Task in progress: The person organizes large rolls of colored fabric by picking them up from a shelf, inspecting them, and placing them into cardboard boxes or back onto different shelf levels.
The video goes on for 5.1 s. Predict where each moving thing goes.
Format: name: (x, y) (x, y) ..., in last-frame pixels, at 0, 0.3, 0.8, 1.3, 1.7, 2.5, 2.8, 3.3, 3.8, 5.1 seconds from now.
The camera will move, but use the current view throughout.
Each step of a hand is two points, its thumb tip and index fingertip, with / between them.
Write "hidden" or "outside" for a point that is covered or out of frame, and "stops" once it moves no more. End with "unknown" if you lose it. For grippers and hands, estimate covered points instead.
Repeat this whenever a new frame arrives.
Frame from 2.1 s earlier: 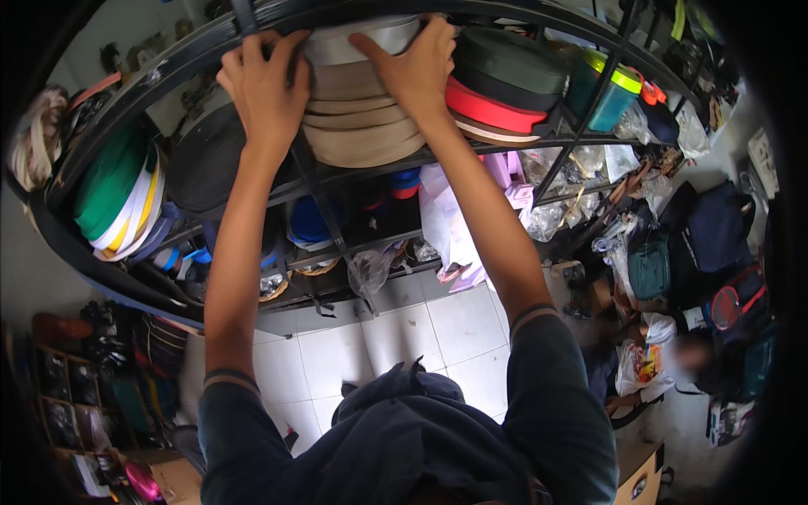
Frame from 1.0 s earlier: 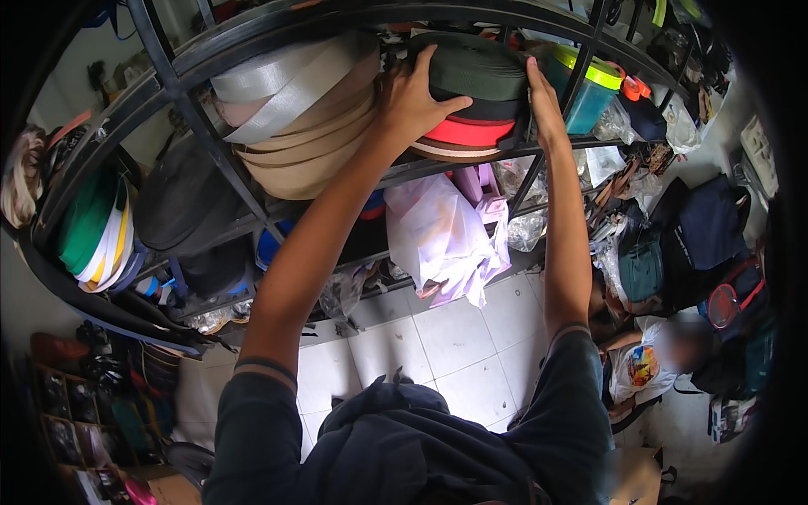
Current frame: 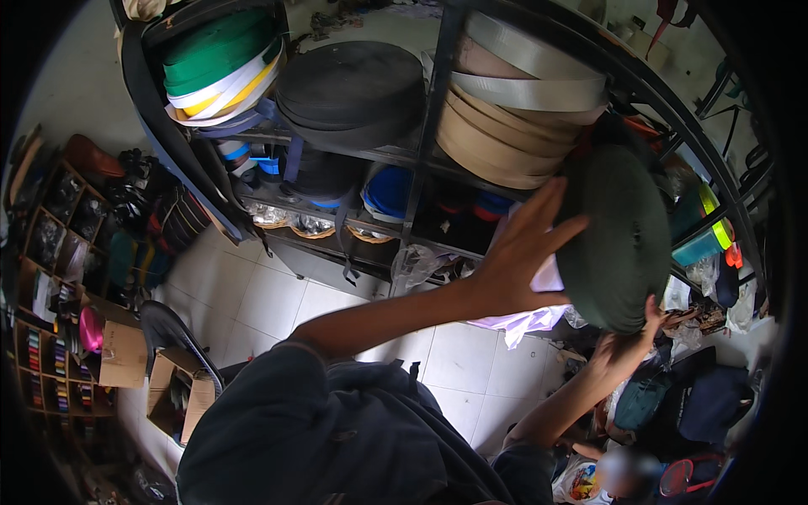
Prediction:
large dark green webbing roll: (615, 237) (481, 193) (308, 205) (214, 234) (174, 289) (160, 276) (173, 241) (180, 201) (252, 72) (207, 38)
left hand: (569, 298)/(584, 218) (454, 281)/(386, 191) (213, 231)/(233, 180) (178, 237)/(171, 201) (163, 289)/(169, 253) (143, 268)/(146, 242) (141, 237)/(148, 217) (144, 209)/(153, 193) (171, 98)/(171, 68) (202, 59)/(181, 45)
right hand: (652, 298)/(654, 279) (567, 251)/(579, 216) (380, 249)/(414, 217) (257, 257)/(278, 217) (188, 214)/(191, 218) (189, 246)/(196, 233) (220, 215)/(220, 213) (211, 209)/(251, 174) (277, 65)/(291, 61) (236, 27)/(273, 2)

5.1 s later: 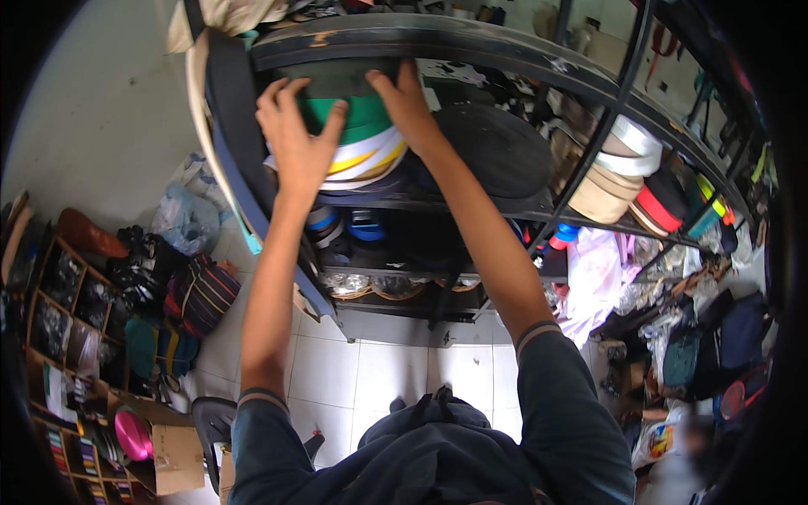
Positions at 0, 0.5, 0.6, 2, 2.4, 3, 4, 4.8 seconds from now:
large black webbing roll: (669, 193) (669, 193) (669, 193) (661, 189) (658, 189) (683, 222) (510, 146) (492, 136)
left hand: (340, 105)/(306, 81) (333, 82)/(263, 78) (334, 82)/(266, 79) (645, 163)/(627, 141) (645, 157)/(628, 147) (668, 212)/(651, 194) (484, 195)/(422, 138) (467, 154)/(429, 115)
right hand: (367, 74)/(393, 52) (422, 177)/(417, 133) (446, 196)/(436, 154) (680, 204)/(672, 208) (682, 201)/(671, 203) (694, 241)/(688, 232) (550, 136)/(533, 129) (539, 121)/(540, 129)

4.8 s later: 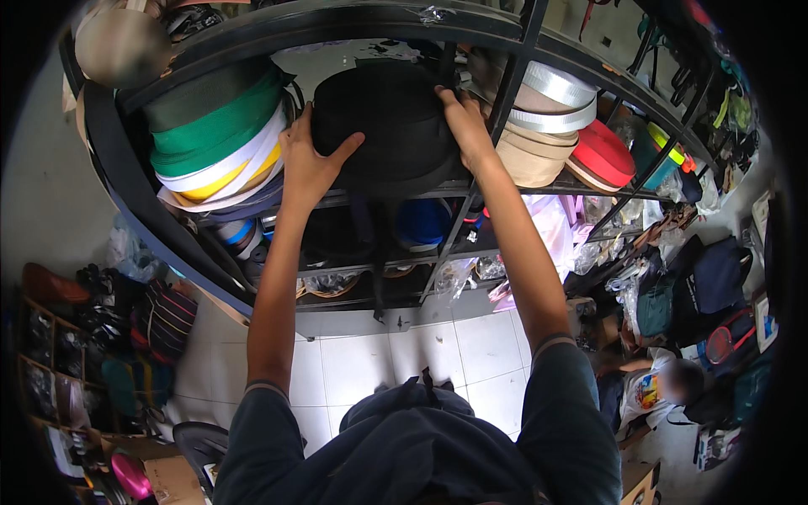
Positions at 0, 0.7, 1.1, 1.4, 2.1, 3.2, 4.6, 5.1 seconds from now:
left hand: (358, 138)/(313, 105) (357, 190)/(314, 163) (333, 443)/(335, 442) outside outside unknown
right hand: (442, 87)/(451, 96) (435, 146)/(459, 110) (389, 372)/(372, 351) (368, 452)/(353, 449) outside outside outside outside

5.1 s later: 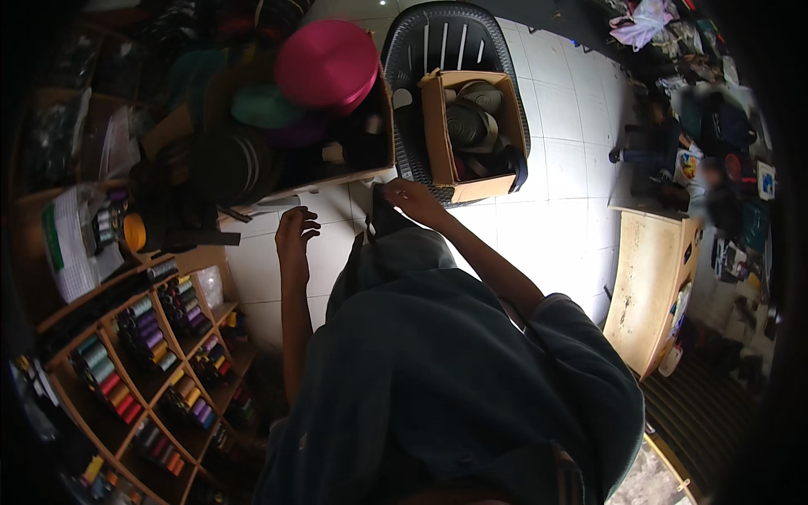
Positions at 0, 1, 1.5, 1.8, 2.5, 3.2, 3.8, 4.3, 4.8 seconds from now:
smaller black webbing roll: hidden hidden hidden hidden (459, 137) (522, 160) (537, 170) (532, 170) (532, 175)
left hand: (298, 212)/(306, 208) (360, 149)/(364, 148) (444, 135)/(445, 139) (465, 129)/(470, 114) (449, 146)/(454, 141) (458, 168)/(458, 160) (461, 159)/(464, 155) (474, 148)/(475, 133) (474, 105)/(483, 92)
right hand: (388, 193)/(386, 189) (450, 179)/(448, 176) (480, 160)/(478, 154) (482, 134)/(483, 129) (462, 138)/(473, 127) (529, 161)/(530, 164) (550, 172)/(547, 175) (546, 172)/(543, 175) (546, 177)/(543, 182)

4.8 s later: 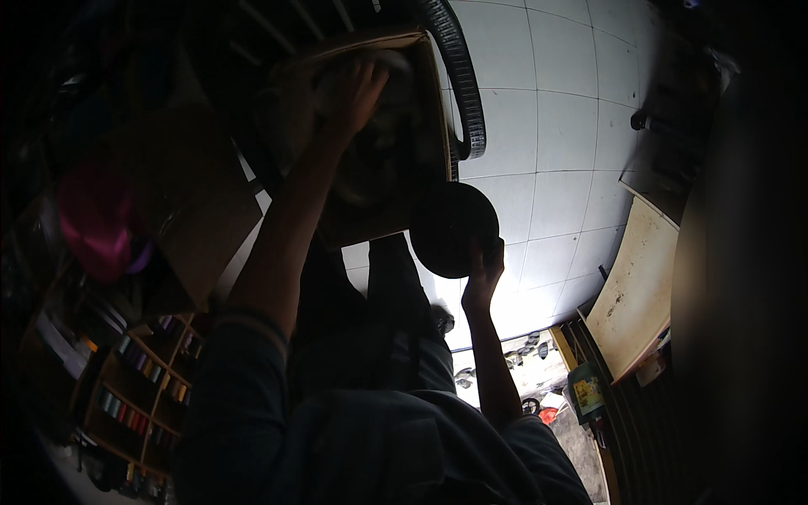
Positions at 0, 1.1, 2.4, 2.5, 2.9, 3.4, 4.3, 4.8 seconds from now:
smaller black webbing roll: (453, 230) (409, 258) (628, 313) (647, 296) (734, 212) hidden hidden hidden
left hand: (375, 90)/(386, 66) (366, 225)/(381, 203) (622, 315)/(635, 282) (637, 294)/(654, 274) (744, 188)/(737, 168) unknown
right hand: (473, 241)/(477, 236) (450, 280)/(446, 239) (643, 332)/(640, 297) (663, 317)/(655, 282) (738, 252)/(726, 204) unknown

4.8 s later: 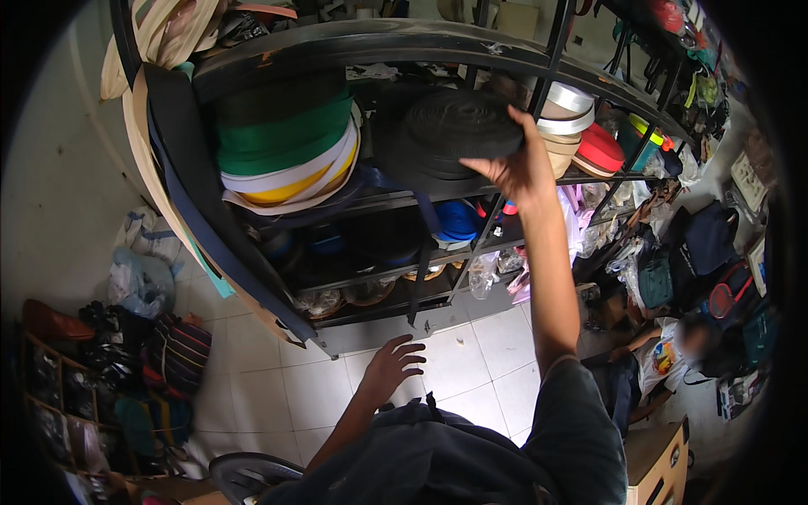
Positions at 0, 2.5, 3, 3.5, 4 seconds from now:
left hand: (390, 344)/(413, 337) outside/(427, 498) outside outside outside
right hand: (511, 108)/(481, 108) (455, 445)/(441, 446) outside outside outside

